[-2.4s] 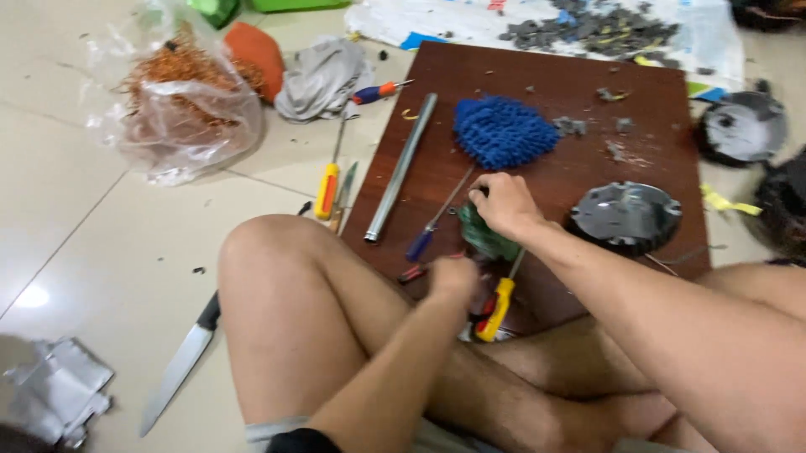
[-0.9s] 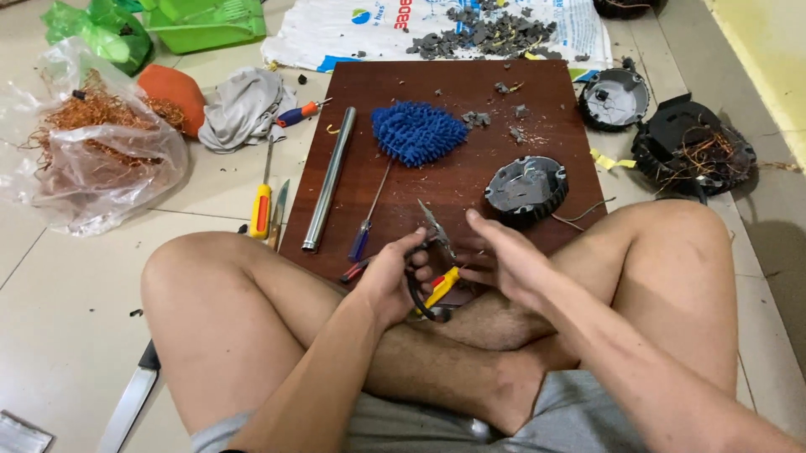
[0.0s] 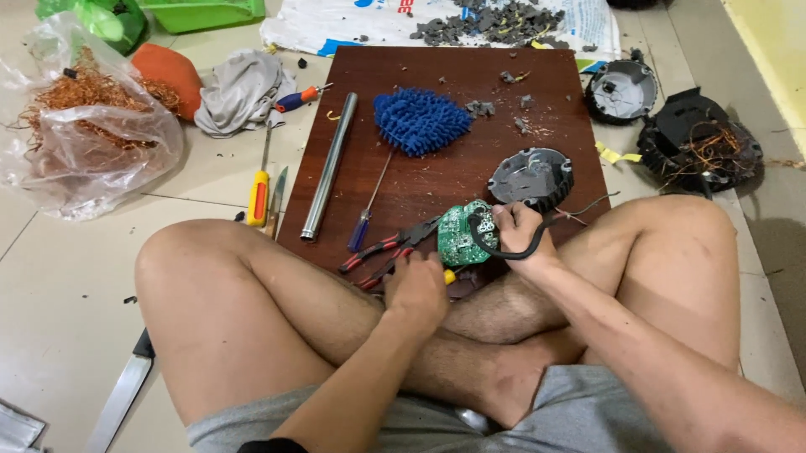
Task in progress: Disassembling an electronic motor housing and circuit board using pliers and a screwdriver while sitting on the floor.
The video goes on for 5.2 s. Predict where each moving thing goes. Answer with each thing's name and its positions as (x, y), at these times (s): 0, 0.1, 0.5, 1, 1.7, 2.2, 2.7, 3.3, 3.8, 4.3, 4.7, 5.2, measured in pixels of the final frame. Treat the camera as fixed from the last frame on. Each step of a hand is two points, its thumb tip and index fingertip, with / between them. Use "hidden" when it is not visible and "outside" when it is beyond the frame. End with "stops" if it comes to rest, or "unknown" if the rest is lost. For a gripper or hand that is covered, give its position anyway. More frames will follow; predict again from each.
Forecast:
green circuit board with black cable: (463, 234) (467, 235) (463, 251) (463, 252) (457, 263) (449, 248) (434, 223) (472, 238) (459, 234) (456, 243) (456, 245) (458, 228)
short yellow and red screwdriver: (448, 276) (439, 265) (446, 213) (446, 213) (446, 213) (446, 213) (446, 213) (434, 244) (415, 235) (446, 264) (427, 259) (426, 255)
left hand: (437, 284)/(435, 270) (432, 274)/(426, 266) (450, 229)/(442, 231) (450, 225)/(450, 232) (459, 229)/(450, 240) (442, 217)/(442, 231) (416, 217)/(405, 222) (438, 264)/(427, 254) (421, 245)/(411, 235) (444, 279)/(446, 263) (426, 271)/(430, 260) (430, 265)/(431, 249)
right hand: (500, 207)/(496, 215) (508, 204)/(503, 213) (480, 218)/(478, 224) (487, 222)/(477, 226) (465, 229)/(482, 235) (487, 225)/(486, 228) (461, 167)/(472, 163) (474, 228)/(479, 220) (478, 235)/(473, 237) (472, 247)/(478, 245) (474, 244)/(479, 242) (479, 233)/(482, 227)

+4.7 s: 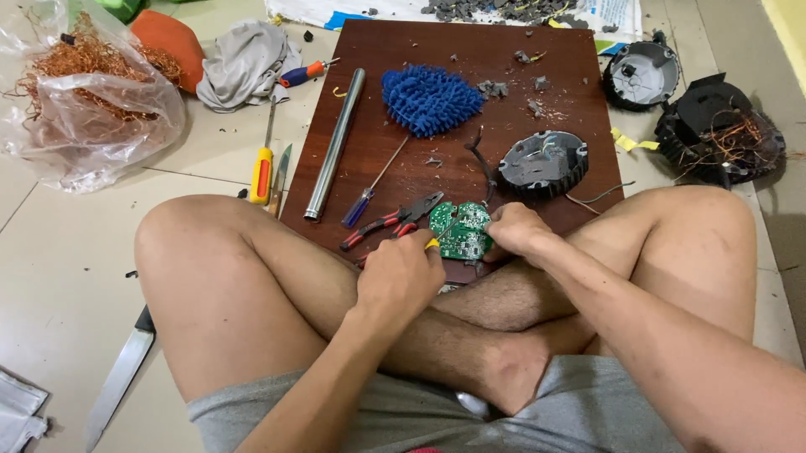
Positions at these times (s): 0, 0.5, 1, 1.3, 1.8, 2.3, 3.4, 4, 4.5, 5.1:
green circuit board with black cable: (461, 230) (464, 213) (470, 205) (453, 210) (460, 216) (467, 223) (472, 210) (470, 210) stops
short yellow and red screwdriver: (433, 243) (433, 239) (422, 223) (427, 223) (455, 250) stops
left hand: (431, 255)/(435, 245) (436, 249)/(437, 234) (426, 234)/(422, 219) (414, 209)/(410, 210) (449, 232)/(432, 233) (434, 226)/(425, 222) (440, 225)/(434, 204) (444, 227)/(432, 206) (437, 225)/(428, 209) (436, 224)/(425, 208)
right hand: (480, 230)/(485, 228) (486, 218)/(489, 213) (493, 208)/(496, 205) (474, 236)/(473, 227) (466, 249)/(471, 240) (489, 206)/(492, 202) (493, 197)/(490, 199) (492, 197)/(486, 198) (487, 202)/(484, 206) (494, 197)/(483, 200)

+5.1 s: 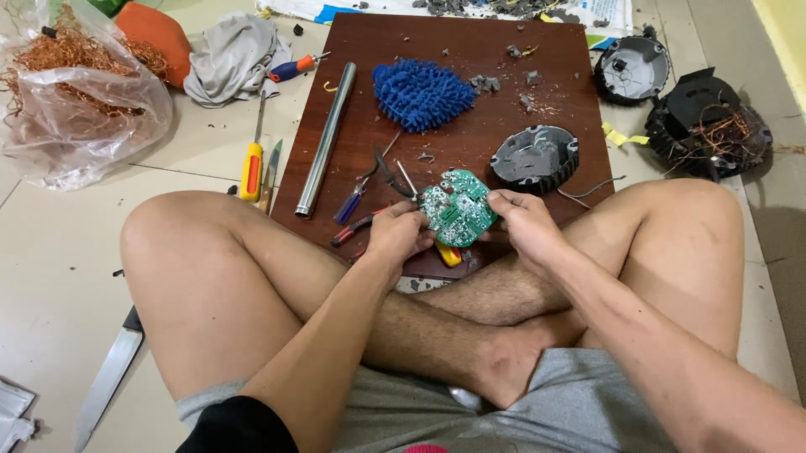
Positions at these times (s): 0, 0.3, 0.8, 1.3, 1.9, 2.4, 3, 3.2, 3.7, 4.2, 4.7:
green circuit board with black cable: (457, 208) (458, 209) (466, 219) (464, 218) (467, 205) (600, 118) (688, 111) stops
short yellow and red screwdriver: (445, 249) (445, 249) (445, 249) (445, 249) (445, 249) (445, 249) (452, 230) (431, 220) (451, 238) (411, 211) (344, 170)
round black finned motor housing with wires: (534, 159) (534, 159) (534, 159) (534, 159) (534, 159) (534, 159) (534, 159) (534, 159) (515, 180) (515, 182) (520, 175)
left hand: (428, 221)/(417, 205) (428, 221)/(418, 204) (434, 228)/(427, 208) (433, 222)/(425, 207) (423, 192)/(428, 202) (428, 201)/(436, 210) (456, 232)/(444, 218) (451, 250)/(436, 233) (454, 246)/(455, 226) (420, 219)/(417, 197) (354, 182)/(352, 176)
right hand: (486, 193)/(475, 196) (484, 194)/(478, 197) (486, 193)/(484, 193) (483, 200)/(480, 198) (485, 188)/(480, 186) (638, 117)/(635, 111) (657, 107)/(657, 114) (539, 155)/(576, 147) (543, 179)/(545, 148) (542, 183)/(546, 156) (550, 174)/(554, 148)

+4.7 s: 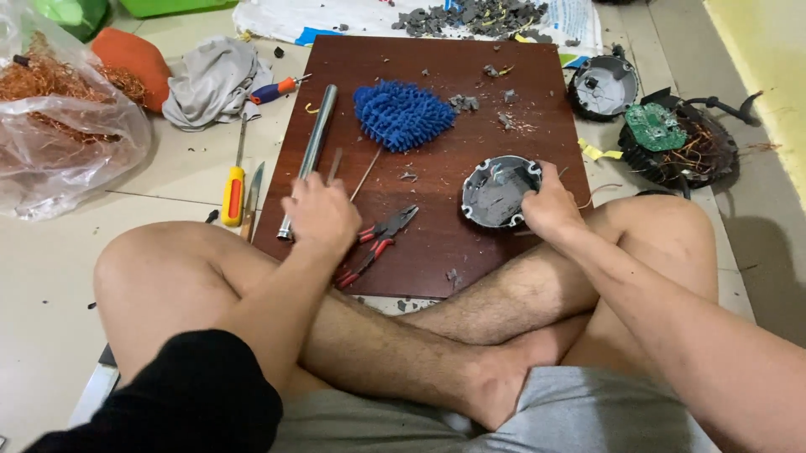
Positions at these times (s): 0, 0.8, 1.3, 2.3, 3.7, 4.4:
short yellow and red screwdriver: (327, 191) (314, 215) stops
blue-handled screwdriver: (354, 196) (421, 261) (437, 265) (468, 271) (453, 256) (438, 268)
round black finned motor housing with wires: (501, 193) (485, 219) (485, 224) (486, 222) (485, 218) (477, 224)
left hand: (339, 202)/(337, 196) (419, 268)/(428, 269) (453, 287)/(453, 275) (473, 314)/(465, 298) (456, 270)/(458, 258) (424, 297)/(424, 293)
right hand: (530, 191)/(534, 165) (504, 208)/(495, 182) (494, 197)/(500, 188) (501, 193)/(510, 191) (504, 192)/(514, 188) (489, 194)/(496, 194)

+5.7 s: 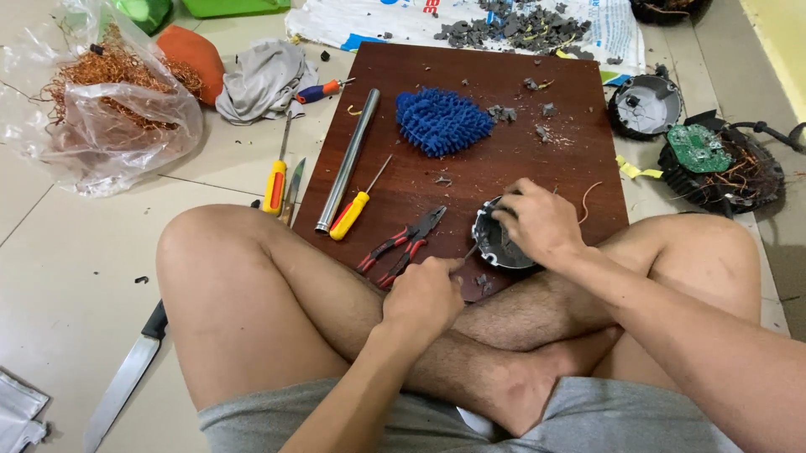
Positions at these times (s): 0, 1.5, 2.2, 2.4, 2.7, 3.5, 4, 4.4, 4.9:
blue-handled screwdriver: (460, 263) (470, 259) (476, 231) (479, 236) (478, 260) (499, 237) hidden hidden hidden
round black finned motor housing with wires: (508, 235) (494, 223) (526, 199) (504, 205) (503, 221) (513, 221) (511, 227) (513, 232) (513, 220)
left hand: (451, 277)/(459, 266) (470, 268)/(476, 257) (471, 248)/(478, 230) (472, 257)/(482, 242) (466, 274)/(479, 262) (488, 277)/(498, 258) (494, 259)/(498, 265) (508, 280)/(509, 283) (490, 253)/(489, 248)
right hand: (497, 214)/(500, 212) (522, 180)/(548, 223) (544, 207)/(537, 219) (523, 205)/(533, 229) (507, 183)/(515, 183) (539, 183)/(539, 205) (537, 188)/(539, 207) (539, 187)/(540, 211) (542, 186)/(554, 217)

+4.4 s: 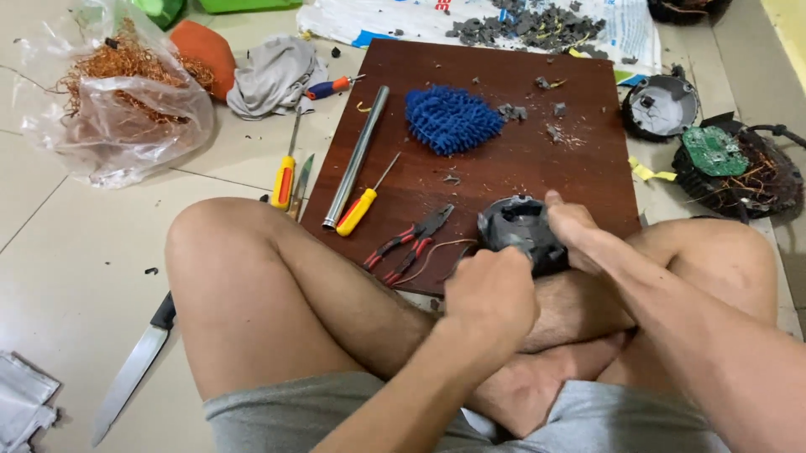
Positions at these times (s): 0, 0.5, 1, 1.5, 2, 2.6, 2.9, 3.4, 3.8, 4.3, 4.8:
blue-handled screwdriver: hidden hidden hidden hidden (494, 289) (501, 268) (479, 257) (462, 256) (463, 255) (429, 253) (457, 209)
round black finned motor housing with wires: (520, 233) (520, 221) (514, 222) (527, 221) (504, 244) (506, 228) (509, 241) stops
flat gray piece of potting compound: hidden hidden hidden hidden (507, 231) (507, 223) (524, 231) (511, 223) (540, 201) (611, 161) (611, 161)
left hand: (514, 282)/(514, 285) (496, 254)/(495, 249) (492, 279)/(499, 273) (521, 289)/(523, 289) (475, 320)/(488, 310) (497, 307)/(502, 276) (478, 266)/(487, 258) (459, 261)/(465, 250) (463, 261)/(468, 250) (454, 252)/(448, 244) (478, 229)/(464, 220)
right hand: (548, 188)/(548, 213) (551, 187)/(563, 219) (553, 190)/(562, 215) (553, 185)/(551, 214) (508, 188)/(524, 212) (518, 180)/(530, 217) (534, 194)/(544, 204) (515, 260)/(511, 225) (531, 211)/(540, 207) (503, 208)/(511, 228) (492, 211)/(488, 220)

